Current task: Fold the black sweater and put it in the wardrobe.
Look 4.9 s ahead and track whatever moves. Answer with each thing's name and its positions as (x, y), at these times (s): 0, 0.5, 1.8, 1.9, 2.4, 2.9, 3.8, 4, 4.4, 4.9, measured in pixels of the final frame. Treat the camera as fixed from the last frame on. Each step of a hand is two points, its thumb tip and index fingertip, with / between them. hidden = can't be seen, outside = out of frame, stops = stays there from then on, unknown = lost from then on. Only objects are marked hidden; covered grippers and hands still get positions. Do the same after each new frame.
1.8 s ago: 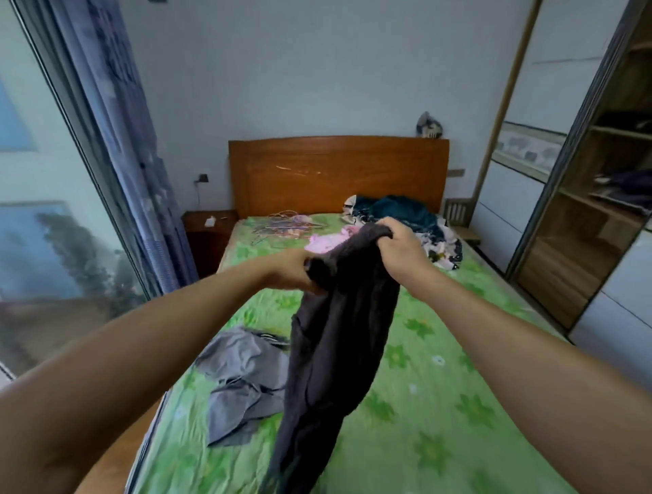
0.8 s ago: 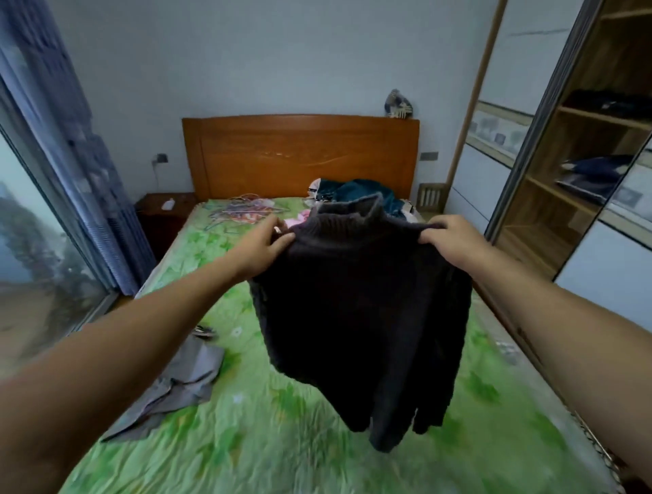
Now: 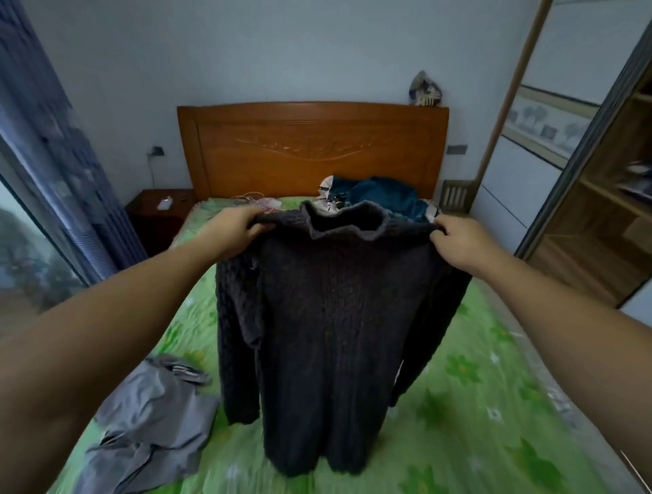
black knit sweater: (331, 331) (357, 234) (353, 436) (353, 437) (352, 438) (337, 489) (363, 453) (360, 448) (360, 440) (358, 434)
left hand: (272, 225)/(272, 224) (267, 175)/(265, 178) outside outside outside/(248, 489) outside (321, 471)/(317, 457) (318, 474)/(307, 447) (297, 481)/(290, 472) (295, 480)/(290, 472)
right hand: (432, 230)/(433, 238) (421, 166)/(425, 169) outside outside (320, 475)/(322, 473) (247, 432)/(257, 414) (338, 423)/(340, 416) (333, 408)/(332, 403) (322, 401)/(319, 375) (322, 458)/(332, 453)

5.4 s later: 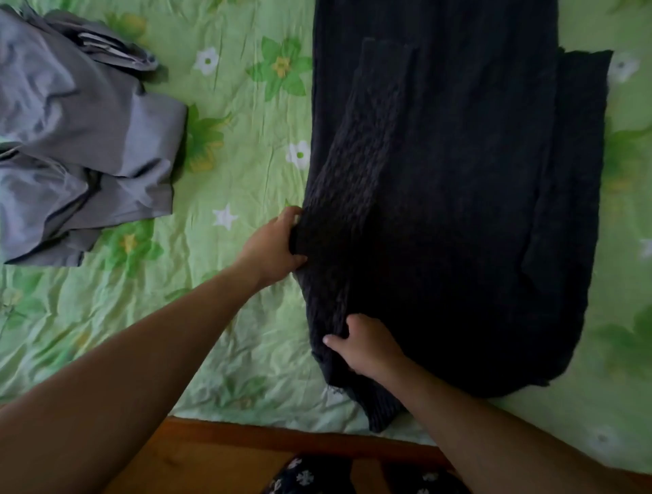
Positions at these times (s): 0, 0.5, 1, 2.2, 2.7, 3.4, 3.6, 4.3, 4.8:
black knit sweater: (438, 194) (422, 192) (443, 186) (419, 188) (423, 194) (434, 192) (440, 129) (436, 146) (437, 204)
left hand: (302, 259)/(300, 217) (486, 291)/(492, 264) (552, 337)/(588, 302) (362, 179)/(353, 142) (317, 326)/(336, 307) (328, 286)/(332, 264) (317, 151)/(307, 127) (323, 250)/(321, 210) (351, 239)/(331, 216)
right hand: (324, 332)/(346, 339) (579, 212)/(583, 208) (591, 163)/(571, 151) (484, 210)/(506, 183) (507, 327)/(482, 312) (511, 306)/(485, 277) (538, 160)/(544, 142) (516, 231)/(524, 206) (506, 225)/(533, 200)

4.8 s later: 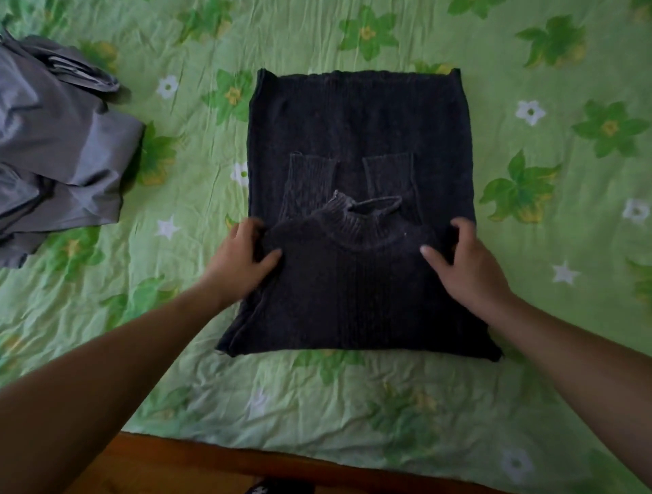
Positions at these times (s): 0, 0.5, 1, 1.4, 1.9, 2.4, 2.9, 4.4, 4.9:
black knit sweater: (361, 224) (360, 211) (361, 213) (363, 196) (363, 192) (361, 182) (358, 183) (344, 266) (327, 261)
left hand: (280, 253)/(264, 230) (286, 196)/(277, 186) (306, 194)/(293, 163) (304, 142)/(297, 129) (295, 117)/(284, 116) (296, 160)/(283, 130) (315, 220)/(309, 181) (245, 311)/(227, 295) (249, 308)/(232, 295)
right hand: (423, 246)/(451, 226) (416, 193)/(429, 190) (403, 199)/(401, 187) (426, 158)/(418, 134) (405, 122)/(424, 123) (418, 144)/(435, 117) (382, 219)/(391, 180) (338, 245)/(319, 207) (270, 202)/(252, 193)

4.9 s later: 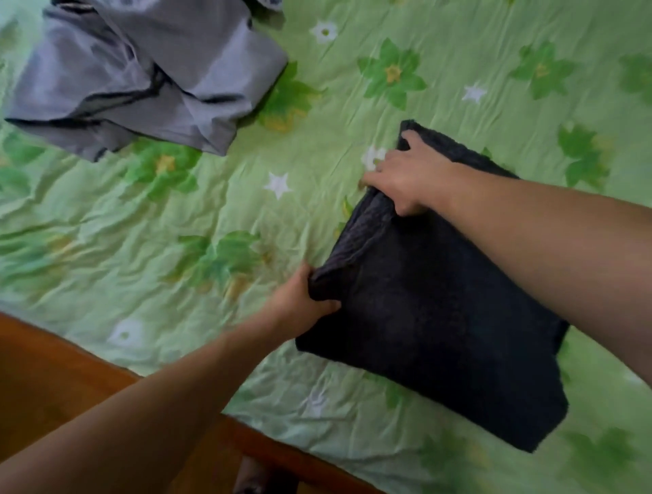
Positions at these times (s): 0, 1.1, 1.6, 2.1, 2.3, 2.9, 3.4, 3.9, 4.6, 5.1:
black knit sweater: (433, 285) (527, 311) (510, 317) (487, 279) (491, 283) (504, 287) (498, 288) outside hidden hidden
left hand: (337, 303)/(318, 281) (551, 423)/(536, 390) (455, 390)/(439, 363) (420, 205)/(417, 165) (457, 274)/(458, 231) (419, 266)/(395, 220) (410, 256)/(399, 241) outside unknown
right hand: (395, 202)/(374, 184) (573, 254)/(572, 235) (509, 250)/(530, 217) (561, 271)/(609, 251) (486, 285)/(500, 243) (548, 290)/(579, 264) (573, 300)/(564, 290) outside unknown

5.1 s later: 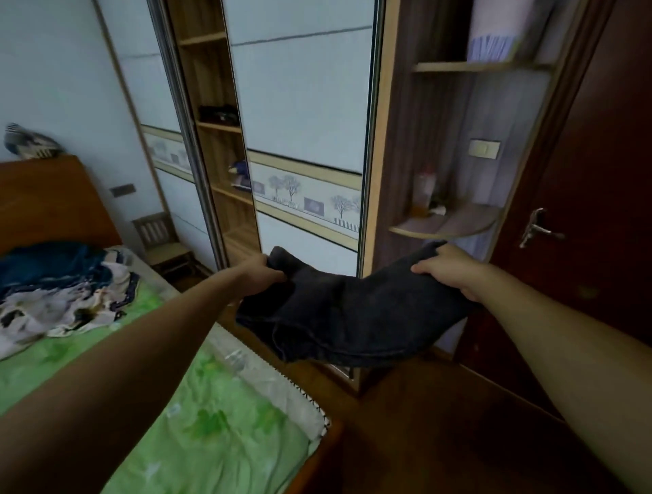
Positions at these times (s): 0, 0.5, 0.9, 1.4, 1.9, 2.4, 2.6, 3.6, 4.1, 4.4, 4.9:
black knit sweater: (351, 316) (320, 240) (306, 217) (270, 213) (206, 198) (169, 171) (165, 157) (194, 96) (205, 85) (210, 91) (207, 93)
left hand: (285, 278)/(280, 275) (278, 218)/(277, 216) (262, 201)/(258, 202) (225, 197)/(221, 194) (165, 184)/(157, 184) (131, 155)/(124, 157) (125, 139)/(124, 140) (174, 82)/(174, 83) (211, 82)/(209, 80) (217, 89)/(218, 85) (233, 99)/(236, 100)
right hand: (409, 266)/(416, 266) (355, 204)/(368, 199) (327, 183)/(332, 183) (287, 179)/(291, 179) (220, 168)/(225, 166) (182, 141)/(187, 139) (180, 127)/(183, 126) (220, 77)/(226, 78) (253, 81)/(254, 80) (257, 98)/(261, 100) (230, 95)/(251, 98)

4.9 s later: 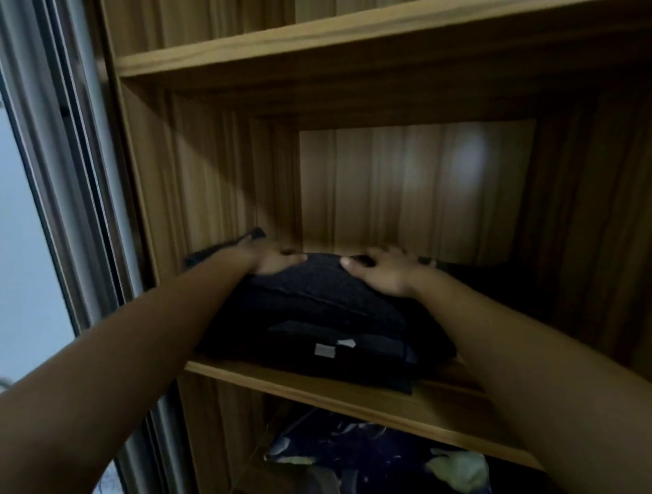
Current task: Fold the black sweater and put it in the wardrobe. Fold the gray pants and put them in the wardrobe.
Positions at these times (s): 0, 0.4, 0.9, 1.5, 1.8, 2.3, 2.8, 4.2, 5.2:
black knit sweater: (321, 290) (323, 289) (384, 301) (212, 312) (212, 312) hidden hidden hidden hidden
left hand: (314, 254)/(300, 248) (304, 249)/(297, 258) (343, 254)/(331, 243) (443, 298)/(437, 277) (647, 437)/(632, 391) unknown
right hand: (340, 254)/(364, 246) (343, 269)/(365, 263) (402, 284)/(418, 270) (534, 333)/(558, 343) outside unknown

